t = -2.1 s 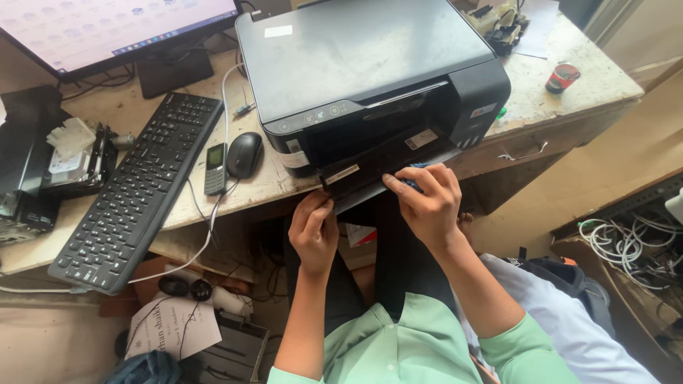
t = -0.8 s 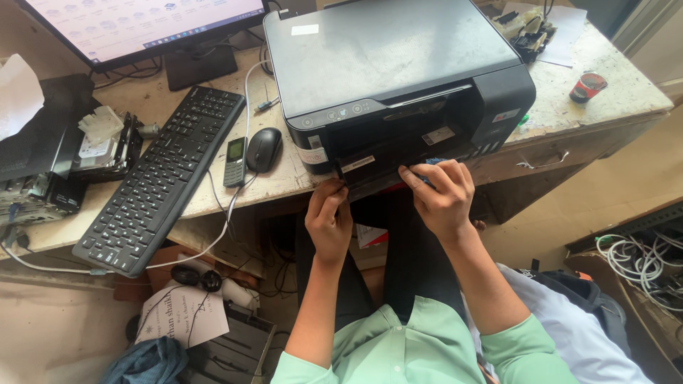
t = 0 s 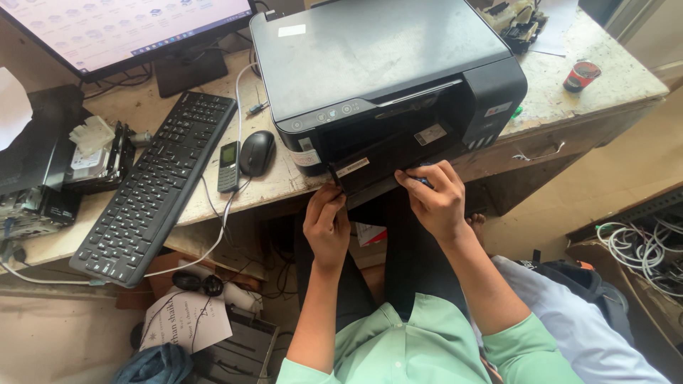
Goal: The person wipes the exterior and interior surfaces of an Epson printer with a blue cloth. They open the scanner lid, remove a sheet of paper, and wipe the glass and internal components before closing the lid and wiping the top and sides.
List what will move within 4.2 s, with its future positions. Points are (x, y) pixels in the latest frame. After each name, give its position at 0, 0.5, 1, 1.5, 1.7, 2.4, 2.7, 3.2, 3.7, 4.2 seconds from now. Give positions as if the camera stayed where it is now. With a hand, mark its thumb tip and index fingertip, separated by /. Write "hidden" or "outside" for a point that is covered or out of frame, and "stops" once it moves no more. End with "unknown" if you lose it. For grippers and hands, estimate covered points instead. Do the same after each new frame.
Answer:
blue cleaning cloth: (424, 179) (423, 179) (422, 176) (444, 162) (467, 34) (397, 79) (399, 79) (403, 77) (404, 77) (453, 23)
left hand: (340, 198)/(343, 198) (339, 196)/(343, 198) (336, 192)/(339, 192) (338, 187)/(337, 177) (348, 184)/(339, 167) (351, 184)/(339, 174) (341, 192)/(331, 174) (352, 158)/(357, 166) (349, 158)/(352, 182) (347, 154)/(351, 175)
right hand: (408, 178)/(397, 173) (407, 178)/(396, 173) (407, 176)/(397, 168) (407, 154)/(419, 147) (423, 46)/(439, 33) (380, 147)/(365, 66) (379, 150)/(367, 73) (385, 152)/(374, 75) (382, 153)/(373, 75) (421, 15)/(417, 13)

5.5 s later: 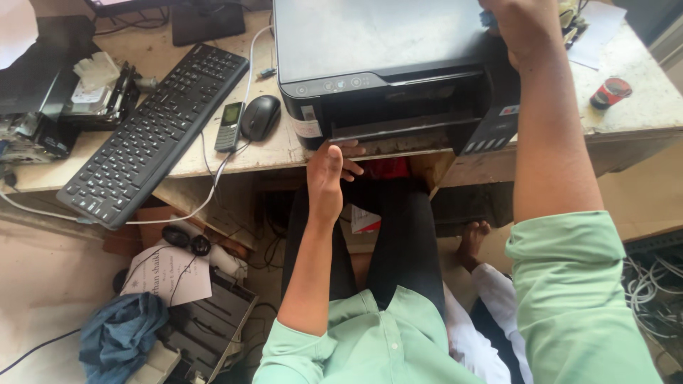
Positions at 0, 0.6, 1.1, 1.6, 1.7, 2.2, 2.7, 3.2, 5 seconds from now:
blue cleaning cloth: hidden (472, 13) (465, 5) (463, 4) (463, 4) (464, 4) (463, 5) (462, 7) (445, 39)
black printer front tray flap: (401, 127) (390, 141) (397, 142) (392, 112) (392, 105) (395, 104) (396, 109) stops
printer scanner lid: (384, 30) (384, 30) (384, 30) (384, 30) (384, 30) (384, 30) (384, 30) (384, 30) (368, 20)
left hand: (329, 153)/(356, 152) (338, 166)/(342, 162) (351, 156)/(331, 152) (360, 129)/(318, 75) (352, 113)/(297, 66) (350, 119)/(334, 97) (356, 117)/(323, 84) (370, 165)/(343, 112) (255, 98)/(276, 67)

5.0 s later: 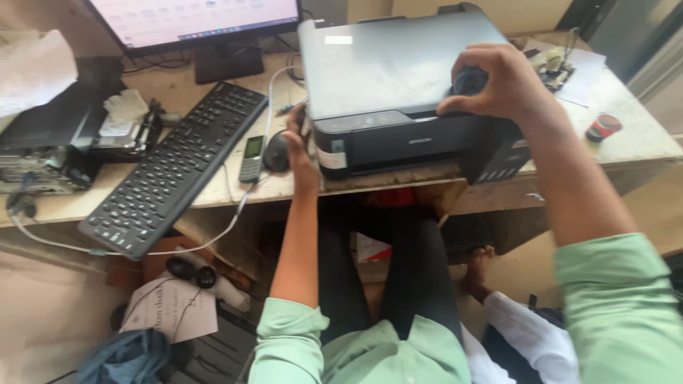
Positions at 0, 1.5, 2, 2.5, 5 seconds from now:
blue cleaning cloth: (470, 81) outside (336, 2) (282, 18) outside
printer scanner lid: (403, 64) outside outside outside outside
left hand: (284, 135)/(301, 105) (287, 124)/(303, 106) (292, 119)/(305, 103) (287, 111)/(300, 99) (291, 116)/(299, 103)
right hand: (445, 103)/(463, 76) outside unknown

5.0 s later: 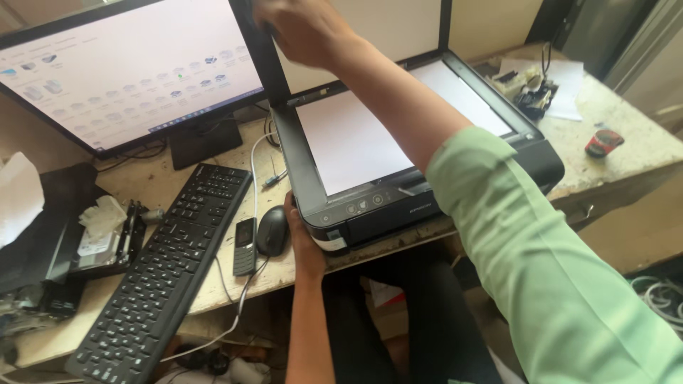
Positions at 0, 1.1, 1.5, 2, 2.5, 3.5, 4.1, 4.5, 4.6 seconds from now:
blue cleaning cloth: (259, 15) (388, 59) (451, 82) (461, 138) (457, 144) (510, 92) (522, 79) (498, 88) (496, 87)
white sheet of paper: (384, 128) (384, 128) (384, 128) (384, 128) (384, 128) (393, 133) (307, 136) (212, 188) (201, 210)
left hand: (290, 213)/(294, 189) (288, 219)/(297, 192) (291, 223)/(301, 195) (289, 232)/(300, 197) (321, 254)/(290, 215) (344, 185)/(305, 141) (230, 170)/(225, 158) (154, 247)/(141, 236) (144, 258)/(128, 249)
right hand: (279, 19)/(266, 22) (399, 69)/(405, 68) (476, 73)/(480, 65) (442, 134)/(456, 129) (444, 168)/(430, 133) (547, 48)/(530, 77) (580, 49)/(563, 28) (532, 60)/(517, 66) (528, 60)/(517, 67)

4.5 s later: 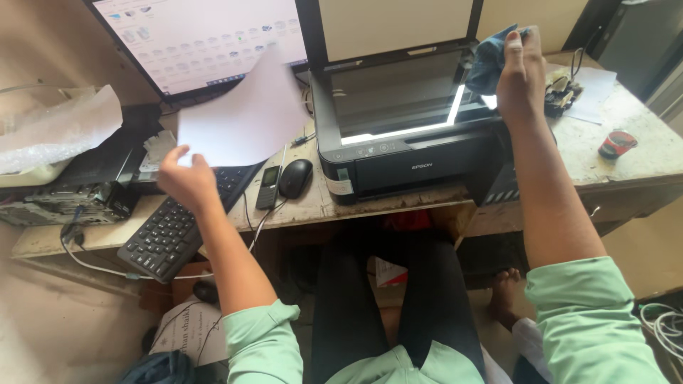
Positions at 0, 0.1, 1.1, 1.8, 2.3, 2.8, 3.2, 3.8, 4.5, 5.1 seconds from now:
blue cleaning cloth: (490, 61) (489, 60) (340, 93) (380, 123) (346, 135) (474, 122) (404, 139) (431, 101) (458, 139) (508, 74)
white sheet of paper: (245, 123) (234, 141) (213, 161) stops
black ink tank cover: (509, 144) (509, 144) (509, 144) (509, 144) (509, 144) (509, 144) (509, 144) (495, 154) (474, 169) (483, 195)
left hand: (194, 158)/(187, 148) (186, 166)/(176, 157) (304, 155)/(311, 132) (301, 153)/(313, 132) (301, 150)/(318, 132) (303, 152)/(313, 134) stops
right hand: (518, 35)/(509, 43) (516, 36)/(509, 45) (335, 113)/(358, 116) (379, 132)/(394, 144) (340, 175)/(347, 137) (486, 140)/(470, 126) (400, 163)/(394, 148) (447, 110)/(426, 110) (485, 159)/(457, 146) (518, 79)/(502, 86)

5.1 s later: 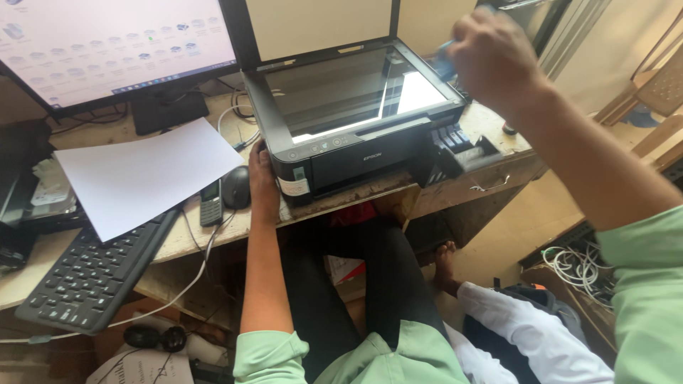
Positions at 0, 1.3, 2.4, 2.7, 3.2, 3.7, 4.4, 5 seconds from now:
blue cleaning cloth: (448, 59) (460, 90) (450, 144) (446, 139) (444, 154) (444, 134) (469, 190) (486, 142)
black ink tank cover: (473, 157) (473, 157) (473, 157) (473, 157) (445, 154) (445, 141) (474, 159) (467, 165)
right hand: (457, 62)/(444, 70) (473, 105)/(452, 102) (473, 151)/(452, 145) (470, 156)/(446, 147) (442, 180)/(436, 164) (457, 135)/(449, 117) (476, 204)/(463, 199) (495, 179)/(481, 156)

